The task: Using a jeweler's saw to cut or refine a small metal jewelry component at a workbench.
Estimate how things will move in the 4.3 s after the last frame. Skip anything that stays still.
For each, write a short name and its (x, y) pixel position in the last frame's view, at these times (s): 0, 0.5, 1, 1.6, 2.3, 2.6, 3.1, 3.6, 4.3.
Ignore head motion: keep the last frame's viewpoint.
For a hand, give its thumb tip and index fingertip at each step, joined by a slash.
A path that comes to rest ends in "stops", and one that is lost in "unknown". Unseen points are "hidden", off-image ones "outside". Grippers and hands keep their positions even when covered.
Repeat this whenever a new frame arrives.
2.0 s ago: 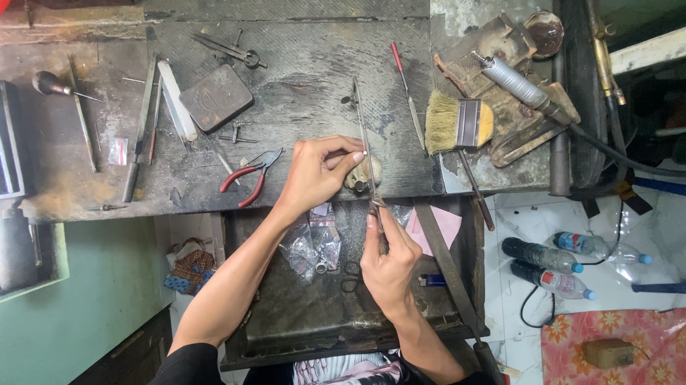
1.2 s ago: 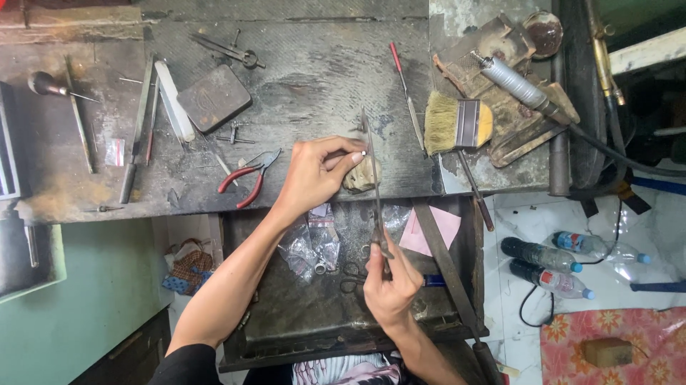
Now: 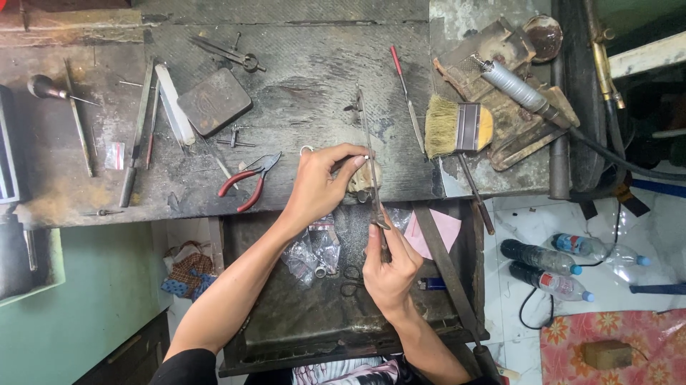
jeweler's saw: (372, 171) (383, 182) (373, 173) (367, 169) (361, 171) (360, 172) (363, 185) (376, 174) (367, 167)
left hand: (363, 156)/(373, 152) (362, 157)/(370, 155) (360, 157)/(367, 156) (359, 157)/(366, 157) (356, 157)/(356, 161) (356, 157)/(355, 160) (356, 159)/(356, 162) (359, 158)/(364, 163) (361, 159)/(371, 157)
right hand: (378, 225)/(376, 209) (378, 237)/(376, 233) (376, 231)/(380, 215) (372, 227)/(378, 209) (374, 230)/(376, 209) (374, 230)/(374, 209) (372, 241)/(376, 220) (376, 230)/(382, 213) (373, 223)/(374, 203)

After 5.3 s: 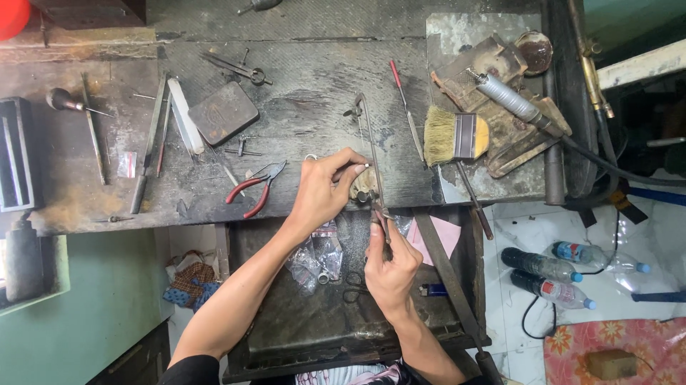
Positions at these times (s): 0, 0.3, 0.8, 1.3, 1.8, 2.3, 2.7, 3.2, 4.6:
jeweler's saw: (376, 171) (380, 172) (386, 172) (377, 177) (368, 193) (376, 207) (440, 184) (453, 176) (410, 193)
small silver metal rod: (366, 166) (365, 166) (365, 166) (366, 166) (366, 166) (364, 166) (366, 167) hidden (333, 188)
white wax stick: (185, 115) (185, 115) (185, 115) (185, 115) (185, 115) (185, 115) (185, 115) (185, 115) (164, 118)
left hand: (363, 168)/(371, 168) (362, 168)/(371, 168) (361, 168)/(370, 168) (361, 167)/(365, 171) (357, 167)/(362, 172) (360, 166)/(362, 170) (362, 168)/(372, 164) (340, 182)/(344, 177) (168, 141)/(156, 142)
right hand: (377, 227)/(372, 215) (377, 227)/(374, 211) (379, 227)/(377, 210) (376, 236)/(379, 219) (382, 246)/(383, 226) (381, 257)/(386, 238) (403, 242)/(401, 223) (411, 236)/(416, 215) (380, 256)/(384, 239)

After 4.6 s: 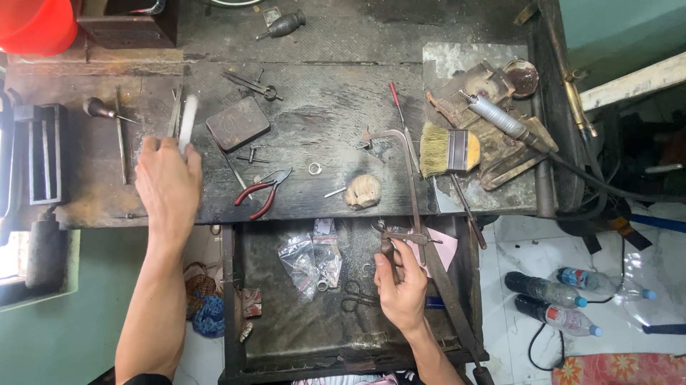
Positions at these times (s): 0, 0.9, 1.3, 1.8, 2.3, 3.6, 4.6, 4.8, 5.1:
jeweler's saw: (407, 201) (368, 224) (359, 234) (415, 227) (448, 222) (393, 190) (348, 202) stops
small silver metal rod: (336, 192) (336, 192) (336, 192) (336, 192) (336, 192) (360, 193) stops
white wax stick: (187, 126) (317, 233) (297, 218) (189, 159) stops
red-handled pliers: (266, 189) (266, 189) (266, 189) (266, 189) (261, 174) (337, 195) (346, 201) stops
left hand: (188, 146)/(177, 148) (303, 254)/(312, 258) (283, 239)/(297, 244) (252, 179)/(234, 158) (267, 182)/(266, 173) (355, 196)/(358, 193) stops
right hand: (378, 260)/(383, 245) (357, 285)/(360, 261) (352, 295)/(352, 274) (392, 286)/(396, 259) (406, 277)/(406, 256) (384, 255)/(390, 231) (376, 245)/(372, 225) stops

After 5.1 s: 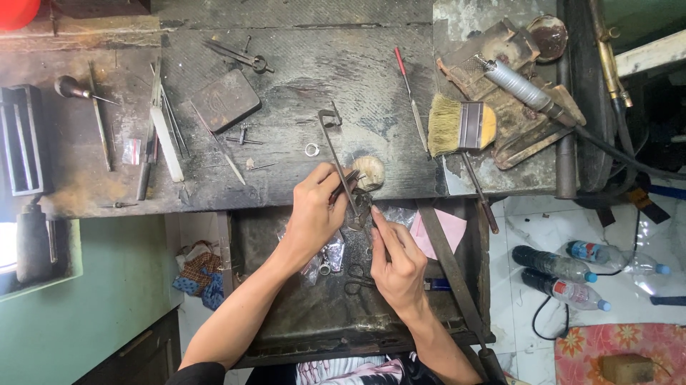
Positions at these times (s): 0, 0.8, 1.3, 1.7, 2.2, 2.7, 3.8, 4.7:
jeweler's saw: (346, 186) (345, 185) (350, 190) (355, 198) (356, 197) (355, 197) (370, 213) (369, 220)
left hand: (353, 182)/(356, 176) (353, 183)/(352, 179) (342, 186)/(342, 191) (344, 187)/(346, 185) (348, 185)/(347, 182) (342, 186)/(342, 189) (337, 186)/(349, 179) (336, 187)/(347, 182)
right hand: (377, 230)/(372, 211) (375, 229)/(370, 207) (380, 236)/(376, 213) (382, 245)/(381, 224) (385, 245)/(381, 224) (385, 247)/(382, 224) (399, 260)/(392, 237) (393, 265)/(392, 245)

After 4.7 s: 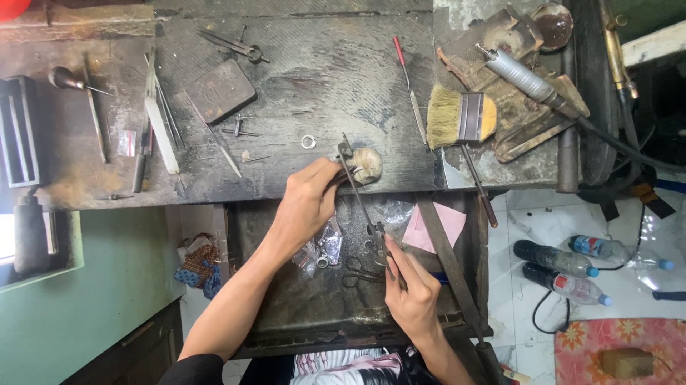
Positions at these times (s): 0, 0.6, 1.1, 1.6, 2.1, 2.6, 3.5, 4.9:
jeweler's saw: (366, 214) (368, 214) (368, 215) (371, 217) (411, 197) (369, 188) (343, 185) (442, 106)
small silver metal rod: (356, 169) (358, 167) (358, 168) (358, 168) (358, 169) (356, 166) (357, 167) (364, 204)
red-handled pliers: (339, 176) (338, 174) (337, 176) (338, 175) (338, 178) (336, 175) (336, 176) (339, 211)
left hand: (332, 180)/(344, 175) (345, 176)/(347, 170) (343, 177)/(348, 170) (341, 177)/(346, 174) (347, 177)/(347, 173) (350, 175)/(349, 174) (348, 175)/(348, 177) (366, 211)/(369, 211)
right hand: (390, 259)/(389, 239) (395, 263)/(391, 240) (393, 265)/(391, 241) (388, 270)/(392, 250) (401, 256)/(402, 236) (386, 227)/(381, 210) (374, 220)/(367, 199) (373, 208)/(392, 169)

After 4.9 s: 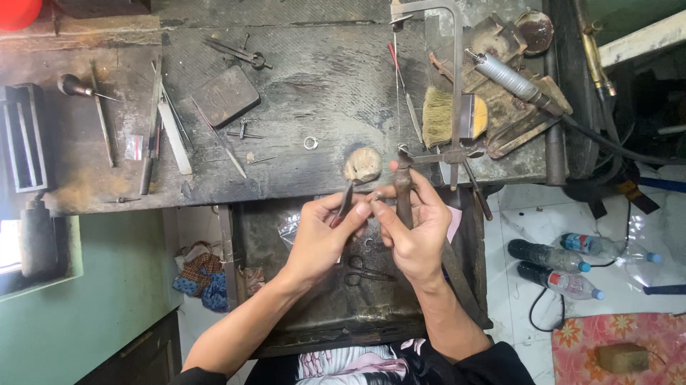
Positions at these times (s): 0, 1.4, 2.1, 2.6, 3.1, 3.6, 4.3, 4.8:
jeweler's saw: (437, 105) (424, 110) (432, 139) (431, 158) (379, 176) (364, 191) (360, 188) (368, 201)
small silver metal rod: (367, 199) (367, 198) (347, 168) (352, 170) (353, 170) (353, 171) hidden hidden
red-handled pliers: (343, 206) (356, 207) (338, 170) (345, 173) stops
left hand: (369, 205)/(372, 205) (357, 212)/(376, 194) (340, 178)/(335, 167) (347, 179)/(340, 175) (346, 181)/(340, 174) (347, 181)/(341, 172) (342, 171)/(340, 165) (338, 169)/(340, 163)
right hand: (376, 202)/(392, 165) (372, 214)/(400, 171) (397, 218)/(431, 175) (407, 237)/(432, 196) (384, 240)/(391, 219) (378, 242)/(378, 237) (380, 245)/(382, 227) (387, 257)/(388, 245)

